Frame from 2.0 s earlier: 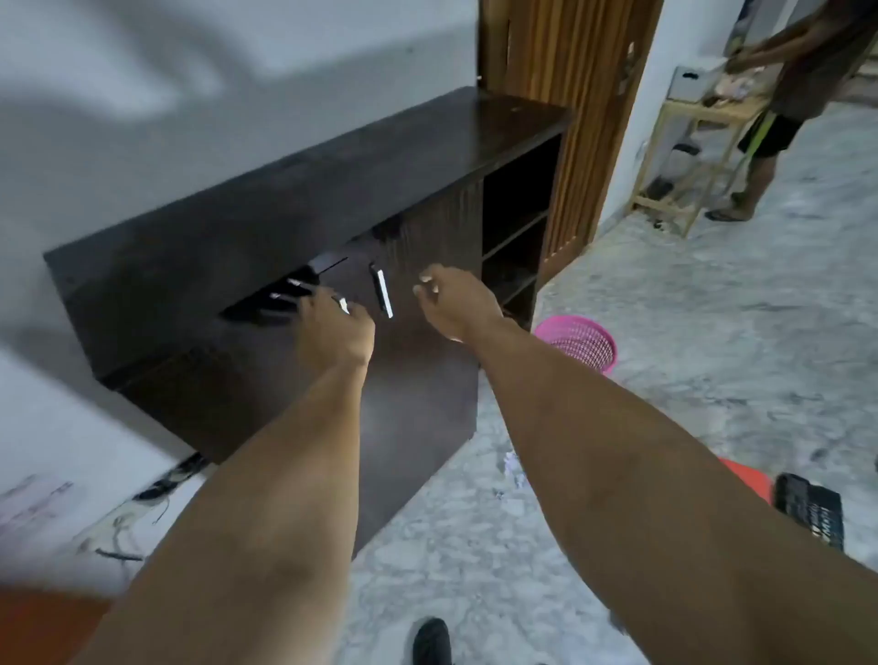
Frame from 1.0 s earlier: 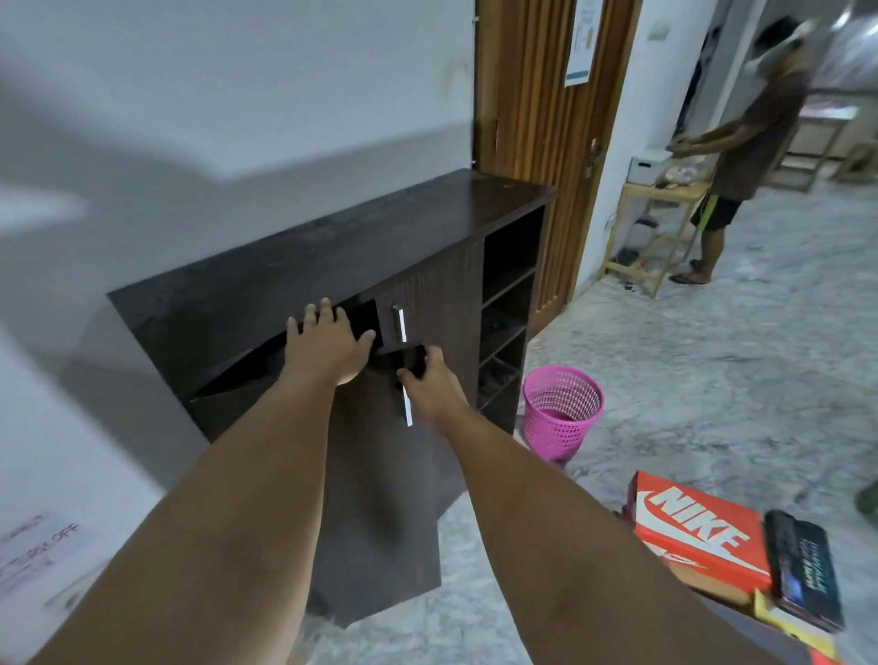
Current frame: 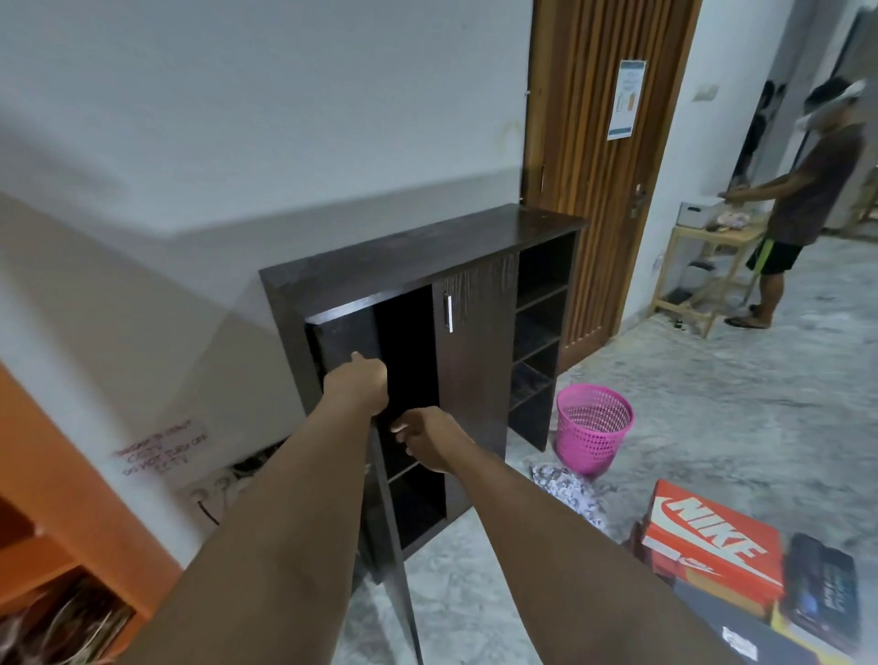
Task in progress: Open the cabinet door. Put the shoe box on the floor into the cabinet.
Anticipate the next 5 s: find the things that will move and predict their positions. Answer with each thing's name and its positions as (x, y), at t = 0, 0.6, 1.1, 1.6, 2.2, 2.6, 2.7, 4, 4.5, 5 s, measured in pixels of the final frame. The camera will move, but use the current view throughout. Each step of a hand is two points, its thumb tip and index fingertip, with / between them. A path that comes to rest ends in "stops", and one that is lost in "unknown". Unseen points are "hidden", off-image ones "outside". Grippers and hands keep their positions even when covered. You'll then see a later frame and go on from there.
dark wooden cabinet door: (373, 480) (366, 501) stops
dark wooden cabinet door: (476, 377) (476, 377) (467, 348) (510, 374) (540, 372) (541, 367) (537, 365) (522, 467) stops
dark gray Onitsuka Tiger shoe box: (738, 638) (738, 638) (738, 638) (738, 638) (738, 638) (738, 638) (738, 638) (738, 638) (740, 636) (701, 629)
left hand: (368, 394)/(369, 380) (399, 295)/(392, 276) (412, 281)/(408, 267) (410, 282)/(408, 268) (459, 299)/(451, 264) (480, 305)/(480, 267) (499, 308)/(500, 272) (736, 511)/(732, 489) (695, 612)/(685, 600) (649, 609)/(638, 611)
right hand: (417, 441)/(391, 437) (440, 319)/(442, 313) (415, 305)/(440, 299) (501, 329)/(515, 316) (560, 303)/(620, 294) (572, 305)/(629, 288) (582, 314)/(635, 296) (820, 540)/(839, 555) (802, 661)/outside (748, 661)/outside

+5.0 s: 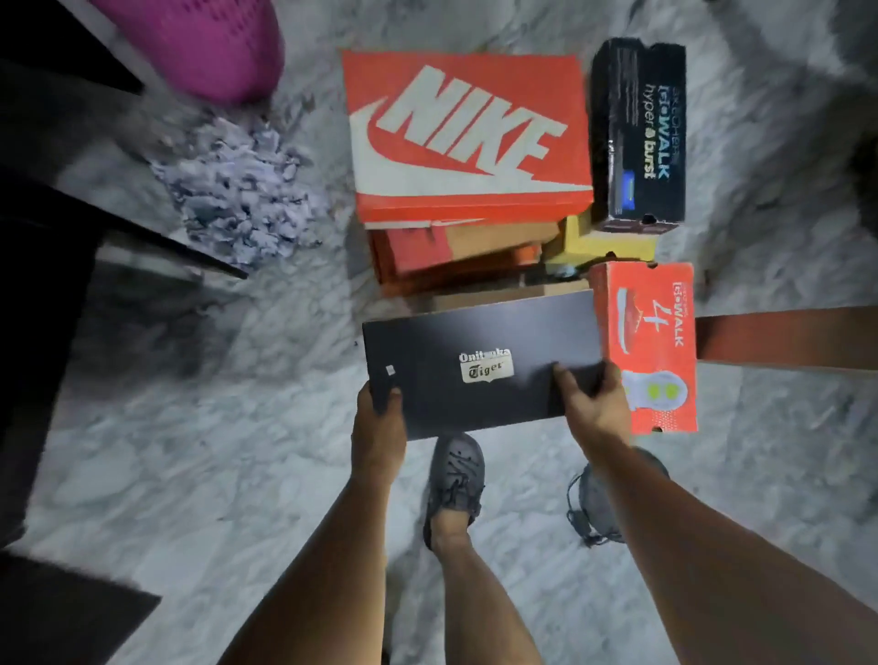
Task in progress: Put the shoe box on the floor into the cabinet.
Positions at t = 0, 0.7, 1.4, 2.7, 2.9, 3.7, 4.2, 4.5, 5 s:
dark gray Onitsuka Tiger shoe box: (484, 365) outside outside hidden hidden outside stops
tan shoe box with diamond logo: (501, 293) hidden hidden (493, 353) (427, 371) outside outside outside outside
left hand: (398, 386)/(388, 376) outside outside (437, 334)/(438, 333) (368, 340)/(377, 339) unknown
right hand: (555, 368)/(581, 365) (25, 408)/(29, 382) outside (530, 333)/(590, 331) (481, 352)/(511, 353) outside outside outside outside/(16, 380)

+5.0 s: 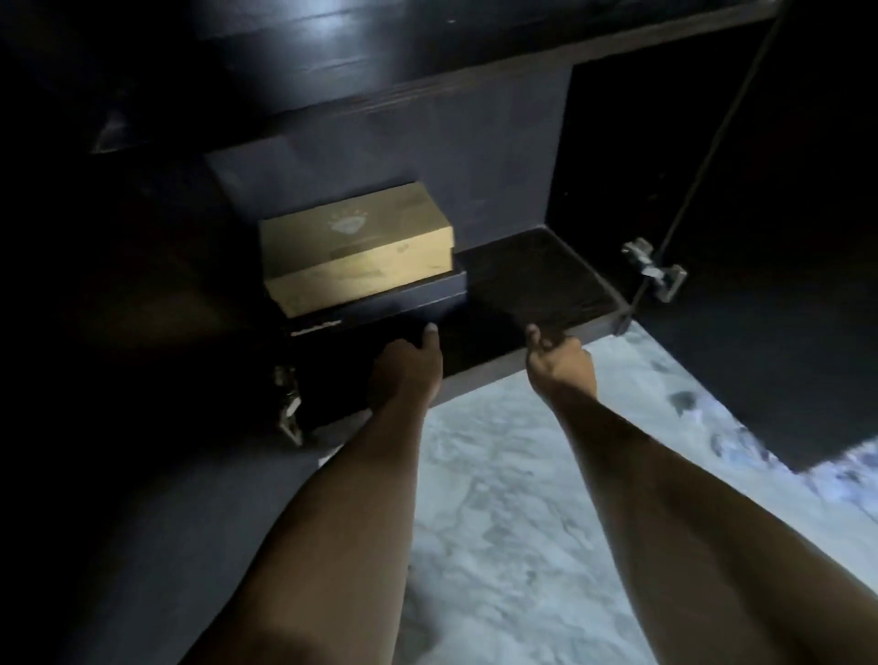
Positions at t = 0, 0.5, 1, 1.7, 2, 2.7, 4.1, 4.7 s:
black patterned Foamies shoe box: hidden hidden outside outside (554, 273) (330, 199) hidden hidden
left hand: (430, 323)/(414, 361) outside outside (636, 512)/(581, 509) (437, 346)/(418, 326) (237, 229)/(231, 259) unknown
right hand: (532, 327)/(535, 357) outside outside outside (689, 312)/(720, 303) (414, 216)/(434, 166) unknown

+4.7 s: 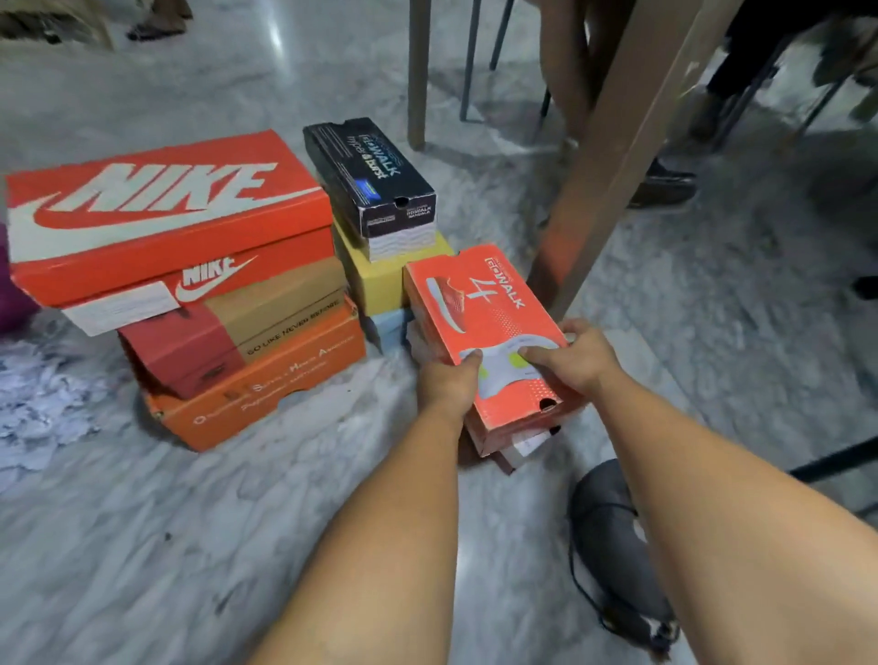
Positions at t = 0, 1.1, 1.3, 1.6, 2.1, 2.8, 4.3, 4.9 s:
red GoWalk 4 shoe box: (490, 336) outside outside outside outside hidden outside outside
white Skechers ArchFit shoe box: (519, 447) (519, 447) (519, 447) (519, 447) (519, 447) (519, 447) outside hidden
left hand: (481, 349)/(468, 364) outside outside outside outside (136, 389)/(134, 420) (50, 657)/outside outside
right hand: (521, 355)/(550, 337) outside outside outside outside (256, 363)/(278, 361) (135, 664)/(174, 565) outside

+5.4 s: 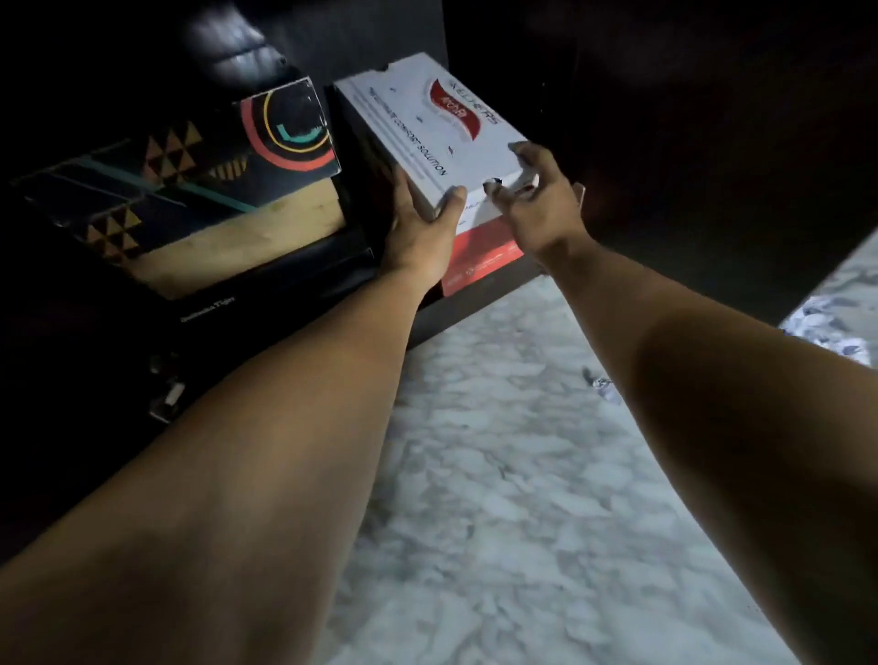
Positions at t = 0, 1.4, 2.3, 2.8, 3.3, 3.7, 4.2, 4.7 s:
white Skechers ArchFit shoe box: (432, 134) hidden hidden (449, 121) stops
left hand: (462, 189)/(399, 165) outside outside unknown
right hand: (482, 187)/(504, 157) outside unknown

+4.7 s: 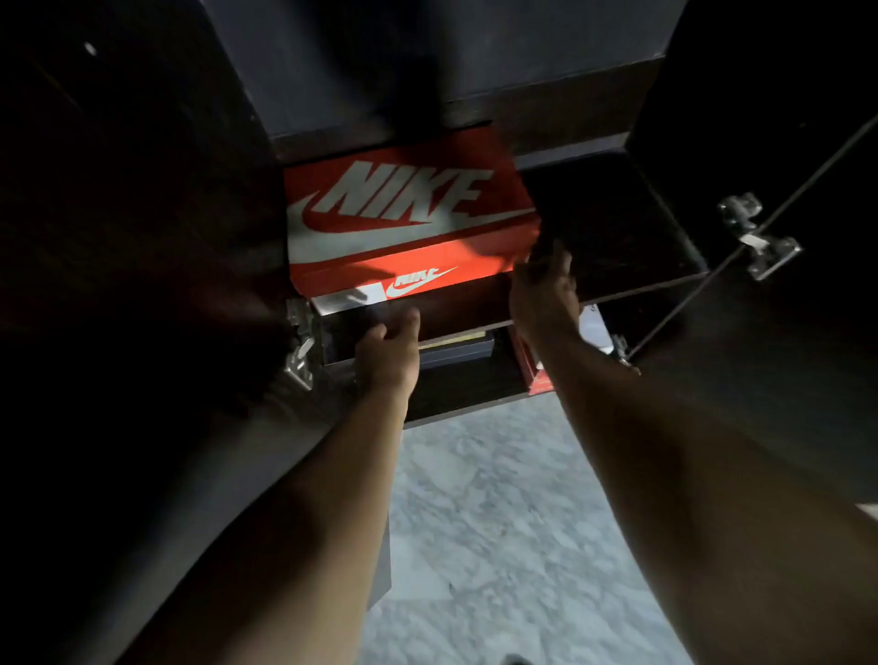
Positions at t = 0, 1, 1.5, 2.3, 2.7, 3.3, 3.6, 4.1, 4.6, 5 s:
tan and red Skechers Performance shoe box: outside outside outside outside outside (610, 470) (479, 194) (388, 154) (389, 171) hidden

